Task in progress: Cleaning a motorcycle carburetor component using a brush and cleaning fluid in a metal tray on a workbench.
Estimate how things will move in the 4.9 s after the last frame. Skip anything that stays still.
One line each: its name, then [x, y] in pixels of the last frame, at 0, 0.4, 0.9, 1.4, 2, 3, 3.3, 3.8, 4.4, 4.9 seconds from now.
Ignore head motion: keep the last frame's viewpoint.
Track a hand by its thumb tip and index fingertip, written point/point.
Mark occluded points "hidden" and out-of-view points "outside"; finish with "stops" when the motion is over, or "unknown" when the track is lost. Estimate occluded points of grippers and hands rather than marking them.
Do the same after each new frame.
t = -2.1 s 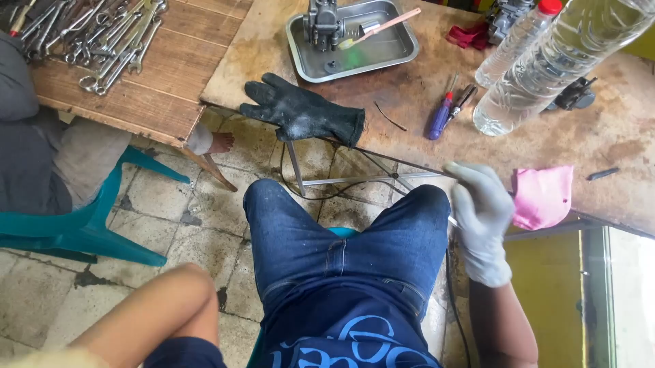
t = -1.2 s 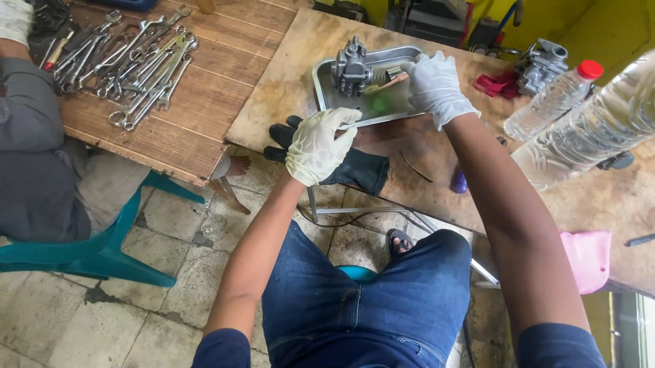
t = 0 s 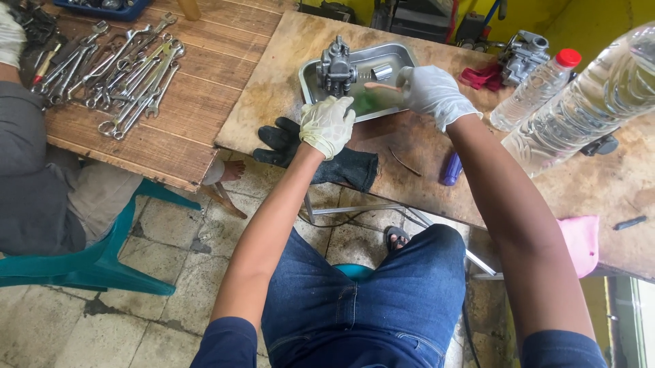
pink toothbrush: [391, 88] [387, 106] [393, 98] [390, 98] [389, 100] [393, 94] [396, 91] [398, 96] stops
small round carburetor cap: hidden hidden hidden hidden hidden hidden [350, 108] [337, 107] [331, 141] [327, 152]
left hand: [349, 111]/[351, 100] [354, 110]/[354, 104] [354, 107]/[352, 107] [350, 109]/[346, 115] [342, 111]/[341, 115] [346, 105]/[344, 109] [346, 106]/[346, 108] [332, 114]/[335, 114] [325, 140]/[327, 141] [323, 151]/[324, 150]
right hand: [388, 91]/[398, 93] [397, 105]/[395, 101] [397, 98]/[398, 94] [400, 100]/[390, 103] [400, 102]/[394, 101] [403, 97]/[397, 95] [406, 93]/[400, 91] [409, 100]/[403, 97] [409, 100]/[404, 98] [411, 115]/[408, 105]

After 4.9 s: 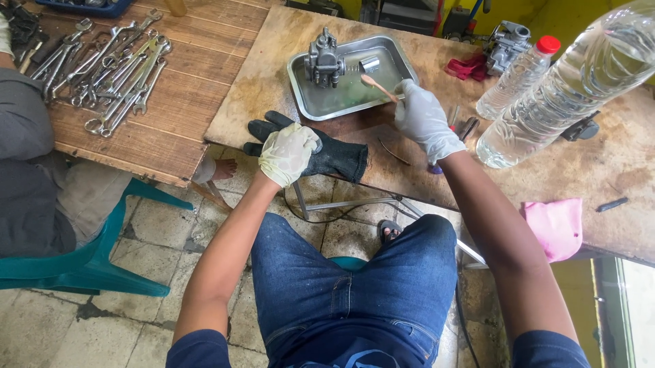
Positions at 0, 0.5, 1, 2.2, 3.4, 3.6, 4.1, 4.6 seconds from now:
pink toothbrush: [385, 91] [385, 96] [351, 136] [328, 144] [336, 149] [329, 140] [324, 154] [334, 152]
right hand: [399, 106]/[395, 96] [398, 110]/[394, 104] [368, 153]/[360, 141] [348, 169]/[339, 154] [358, 170]/[346, 155] [349, 167]/[338, 147] [348, 174]/[336, 158] [356, 174]/[348, 158]

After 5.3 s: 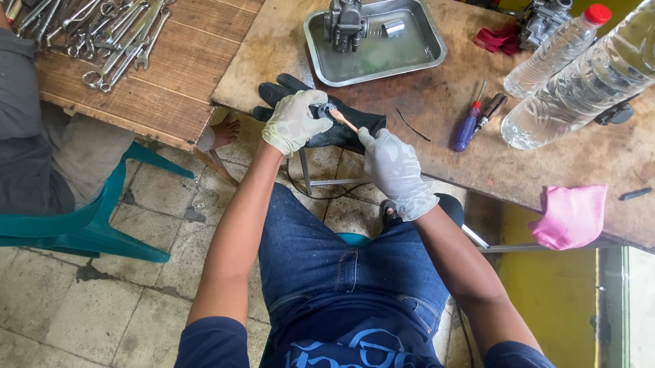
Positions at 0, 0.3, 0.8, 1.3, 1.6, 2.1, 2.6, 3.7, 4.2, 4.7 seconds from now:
pink toothbrush: [350, 126] [345, 128] [340, 121] [340, 121] [344, 124] [344, 125] [344, 124] [351, 113] [347, 110] [343, 109]
right hand: [372, 152]/[362, 132] [367, 154]/[356, 134] [363, 143]/[352, 124] [367, 143]/[353, 126] [368, 145]/[356, 129] [368, 146]/[356, 129] [369, 142]/[358, 128] [374, 129]/[363, 119] [369, 129]/[358, 115] [366, 122]/[356, 115]

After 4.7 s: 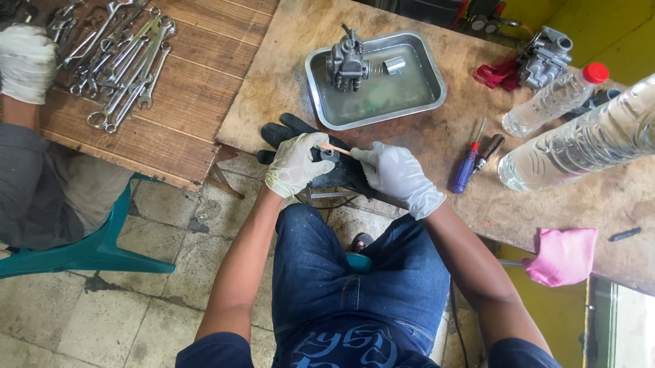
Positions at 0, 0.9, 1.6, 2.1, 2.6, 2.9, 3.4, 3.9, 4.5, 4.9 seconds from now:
pink toothbrush: [344, 151] [350, 163] [351, 152] [355, 167] [341, 163] [354, 164] [341, 152] [369, 124] [371, 109] [371, 96]
right hand: [366, 164]/[356, 157] [373, 173]/[364, 169] [371, 169]/[361, 160] [378, 185]/[367, 172] [365, 180]/[353, 168] [377, 182]/[368, 170] [362, 165]/[354, 157] [385, 145]/[377, 132] [388, 118]/[383, 105] [419, 135]/[417, 129]

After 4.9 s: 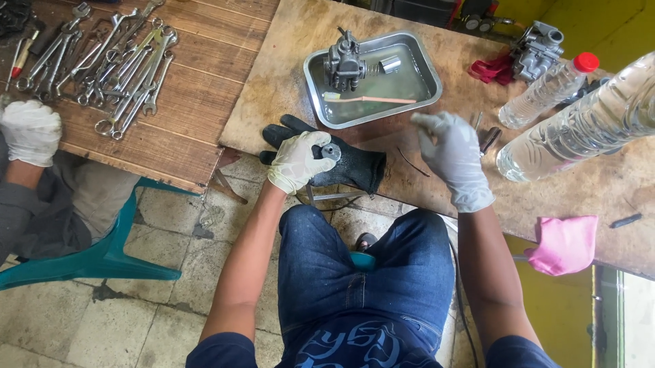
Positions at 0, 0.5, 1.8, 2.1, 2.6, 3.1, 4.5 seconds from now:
thin bent wire: [411, 164] hidden [356, 157] stops
left hand: [333, 164]/[329, 139] [333, 165]/[329, 138] [333, 166]/[340, 145] stops
right hand: [417, 130]/[414, 125] [407, 162]/[411, 159] [351, 156]/[350, 152] [351, 158]/[351, 154] [351, 158]/[350, 154] [350, 163]/[350, 159] [352, 162]/[351, 160]

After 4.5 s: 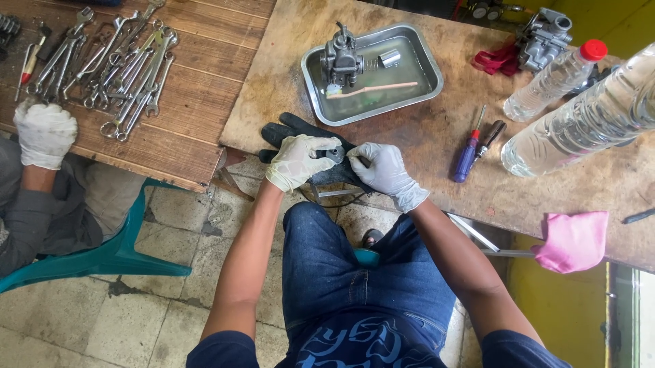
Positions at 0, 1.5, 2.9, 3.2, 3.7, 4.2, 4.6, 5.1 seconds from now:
small round carburetor cap: [335, 154] [336, 154] [334, 154] [377, 105] [396, 68] stops
right hand: [351, 160]/[350, 158] [350, 156]/[349, 151] [340, 157]/[342, 148] [380, 110]/[381, 103] [403, 65]/[400, 66] [367, 146]/[366, 139] [353, 150]/[351, 138] [403, 81]/[398, 79]

